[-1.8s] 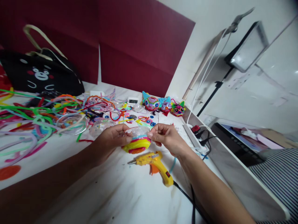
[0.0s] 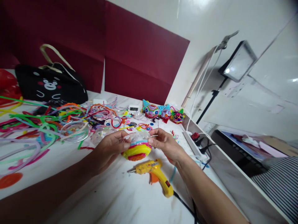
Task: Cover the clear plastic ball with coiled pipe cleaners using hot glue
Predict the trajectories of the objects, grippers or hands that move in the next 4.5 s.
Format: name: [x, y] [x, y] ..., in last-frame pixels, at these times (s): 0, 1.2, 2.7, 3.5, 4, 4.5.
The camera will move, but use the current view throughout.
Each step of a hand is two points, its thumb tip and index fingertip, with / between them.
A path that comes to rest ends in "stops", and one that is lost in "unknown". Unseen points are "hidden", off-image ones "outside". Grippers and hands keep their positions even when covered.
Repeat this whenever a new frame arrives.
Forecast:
clear plastic ball with coiled pipe cleaners: [137, 146] [137, 158] [134, 149] [131, 144] [130, 143] [129, 143]
yellow hot glue gun: [154, 170] [154, 170] [154, 170] [153, 170] [154, 171] [164, 147]
left hand: [133, 144]/[129, 142] [139, 157]/[135, 156] [134, 145]/[128, 146] [131, 140]/[125, 142] [129, 139]/[125, 140] [129, 138]/[124, 139]
right hand: [146, 144]/[150, 136] [134, 158]/[145, 152] [145, 139]/[152, 143] [161, 184]/[164, 180] [162, 185]/[164, 181] [167, 162]/[169, 161]

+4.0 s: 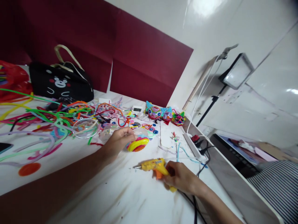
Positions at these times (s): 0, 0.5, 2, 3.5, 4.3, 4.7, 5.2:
yellow hot glue gun: [157, 167] [170, 145] [176, 145] [171, 150] [169, 152] [168, 152] [168, 154]
left hand: [138, 136]/[134, 138] [138, 135]/[134, 136] [142, 139]/[134, 141] [141, 139]/[136, 141] [143, 142]/[137, 142] stops
right hand: [165, 180]/[167, 177] [173, 157]/[174, 158] [170, 151]/[171, 148] [166, 159]/[167, 152] [165, 161]/[164, 158] [165, 162]/[164, 159] [166, 165]/[164, 161]

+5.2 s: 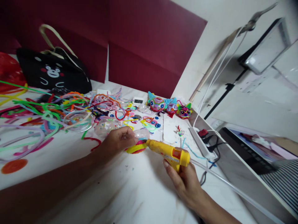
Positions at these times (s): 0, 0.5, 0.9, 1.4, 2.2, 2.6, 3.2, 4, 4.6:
clear plastic ball with coiled pipe cleaners: [137, 141] [138, 142] [137, 142] [137, 143] [137, 144] [137, 144] [135, 144] [131, 139] [134, 148]
yellow hot glue gun: [170, 153] [171, 152] [170, 153] [168, 155] [170, 154] [171, 155] [169, 155] [155, 170] [152, 175]
left hand: [139, 139]/[132, 141] [138, 138]/[131, 140] [139, 139]/[130, 140] [140, 140]/[129, 142] [140, 139]/[128, 142] [138, 140]/[127, 142] [137, 141]/[125, 142] [134, 135]/[121, 135] [138, 144]/[127, 143]
right hand: [167, 165]/[165, 160] [167, 164]/[167, 160] [167, 165]/[166, 160] [166, 168]/[164, 164] [167, 167]/[166, 164] [167, 166]/[165, 162] [167, 167]/[166, 166] [155, 183]/[156, 183] [145, 142]/[146, 136]

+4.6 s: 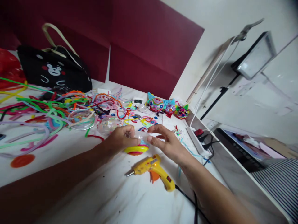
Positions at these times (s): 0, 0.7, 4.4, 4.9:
clear plastic ball with coiled pipe cleaners: [137, 144] [137, 147] [142, 138] [148, 135]
right hand: [148, 139]/[148, 133] [144, 146]/[145, 138] [146, 133]/[146, 131] [154, 138]/[154, 133]

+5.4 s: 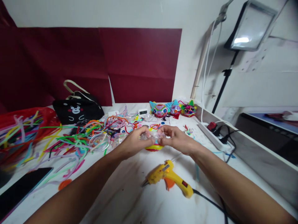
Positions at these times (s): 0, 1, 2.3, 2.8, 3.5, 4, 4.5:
clear plastic ball with coiled pipe cleaners: [154, 140] [154, 138] [153, 136] [157, 132] [157, 132] [157, 131] [153, 138]
joined orange and purple pipe cleaner: [117, 117] [117, 117] [117, 117] [117, 117] [117, 117] [120, 107] [122, 97]
right hand: [159, 143]/[159, 138] [161, 144]/[158, 134] [161, 132]/[159, 123] [158, 142]/[158, 122] [157, 145]/[158, 124] [158, 143]/[158, 125] [155, 149]/[154, 132]

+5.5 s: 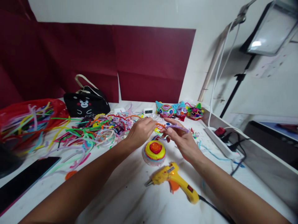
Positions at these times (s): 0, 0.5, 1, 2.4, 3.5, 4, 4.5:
joined orange and purple pipe cleaner: [162, 126] [162, 121] [175, 112] [164, 126] [167, 131] [167, 128] [166, 128]
left hand: [156, 126]/[158, 129] [137, 122]/[140, 124] [134, 115]/[135, 115] [156, 124]/[155, 130] [163, 135]/[159, 141] [164, 130]/[163, 141] [161, 130]/[163, 139]
right hand: [166, 129]/[162, 121] [181, 116]/[175, 118] [192, 109]/[187, 110] [171, 131]/[167, 130] [176, 130]/[173, 132] [174, 130]/[168, 130] [174, 126]/[175, 120]

